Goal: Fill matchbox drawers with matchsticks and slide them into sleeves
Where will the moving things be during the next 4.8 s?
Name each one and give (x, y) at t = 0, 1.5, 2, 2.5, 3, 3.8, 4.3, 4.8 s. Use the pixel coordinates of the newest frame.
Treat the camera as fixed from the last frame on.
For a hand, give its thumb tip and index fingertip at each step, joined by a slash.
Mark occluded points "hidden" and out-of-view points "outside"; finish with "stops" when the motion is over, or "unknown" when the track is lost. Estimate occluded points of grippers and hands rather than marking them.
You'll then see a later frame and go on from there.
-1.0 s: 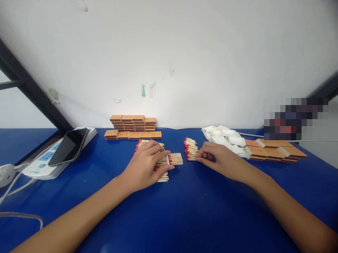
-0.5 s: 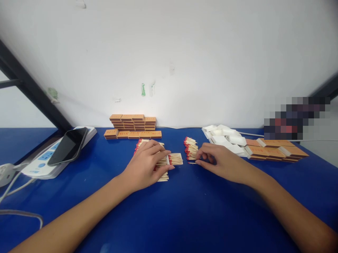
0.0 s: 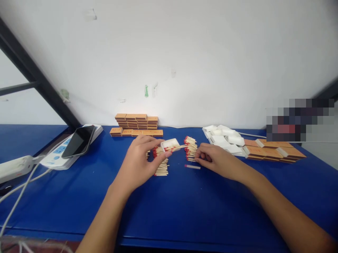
white matchbox drawer: (170, 145) (171, 183) (171, 183) (171, 183) (174, 183) (171, 166) stops
red-tipped matchstick: (192, 167) (192, 167) (192, 167) (192, 167) (189, 183) (176, 164) (175, 162) (170, 163)

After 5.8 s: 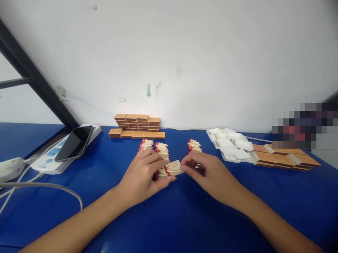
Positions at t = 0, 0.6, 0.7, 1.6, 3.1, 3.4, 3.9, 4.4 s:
red-tipped matchstick: hidden (197, 167) (196, 167) (177, 168) hidden hidden hidden hidden
red-tipped matchstick: hidden hidden hidden hidden (189, 161) (177, 169) hidden hidden
left hand: (174, 178)/(173, 163) (170, 170)/(170, 158) (170, 170)/(171, 158) (175, 180)/(176, 164) stops
right hand: (182, 165)/(183, 170) (201, 164)/(203, 167) (202, 166)/(204, 169) (184, 167)/(183, 171) (193, 160)/(197, 166) (183, 168)/(183, 171) (203, 158)/(203, 162) (201, 161)/(203, 165)

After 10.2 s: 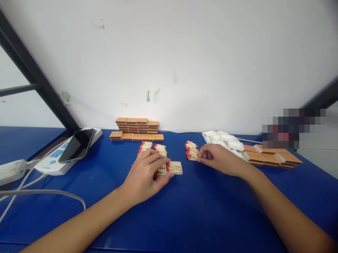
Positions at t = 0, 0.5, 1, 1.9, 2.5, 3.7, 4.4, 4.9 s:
red-tipped matchstick: (194, 160) (194, 162) (176, 165) hidden hidden hidden hidden hidden
left hand: (172, 173)/(173, 161) (172, 174)/(173, 162) (175, 180)/(175, 162) stops
right hand: (197, 159)/(201, 161) (198, 161)/(202, 163) (177, 167)/(181, 169) (186, 165)/(185, 167) (183, 170)/(179, 172) (183, 171)/(184, 173) stops

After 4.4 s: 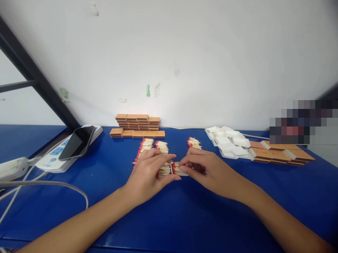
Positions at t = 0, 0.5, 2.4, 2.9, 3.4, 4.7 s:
white matchbox drawer: (180, 169) (180, 170) (185, 168) (251, 150) (196, 165) (187, 172)
left hand: (178, 178)/(177, 156) (178, 178)/(177, 156) (182, 177)/(182, 153) (254, 164)/(236, 139) (193, 172)/(191, 153) (186, 180)/(183, 160)
right hand: (183, 167)/(182, 171) (183, 169)/(184, 171) outside unknown

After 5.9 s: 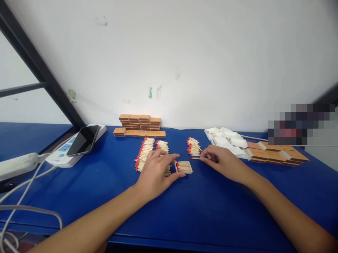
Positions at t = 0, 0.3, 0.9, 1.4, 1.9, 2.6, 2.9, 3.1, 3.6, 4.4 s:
white matchbox drawer: (183, 167) (184, 167) (184, 167) (184, 168) (184, 167) (184, 169) (184, 169) (185, 170) (176, 157) (173, 148)
orange matchbox sleeve: (156, 119) (156, 119) (156, 119) (156, 119) (156, 119) (156, 119) (156, 119) (156, 119) (157, 120) (184, 144)
red-tipped matchstick: (196, 158) (194, 158) (185, 165) hidden hidden hidden hidden hidden hidden hidden
red-tipped matchstick: hidden hidden hidden (194, 156) (184, 165) hidden hidden hidden hidden hidden
left hand: (183, 175)/(180, 156) (183, 175)/(181, 156) (184, 175)/(181, 156) (183, 174)/(181, 156) (182, 175)/(181, 155) (184, 177)/(181, 157) (184, 177)/(181, 159) (185, 179)/(183, 162) (178, 165)/(174, 153) (170, 156)/(169, 145)
right hand: (202, 157)/(203, 160) (199, 157)/(201, 161) (195, 161)/(195, 166) (200, 156)/(201, 159) (191, 164)/(191, 168) (190, 168)/(192, 173) (191, 164)/(194, 169) (185, 139)/(188, 145) (159, 115)/(160, 120) (187, 142)/(189, 148)

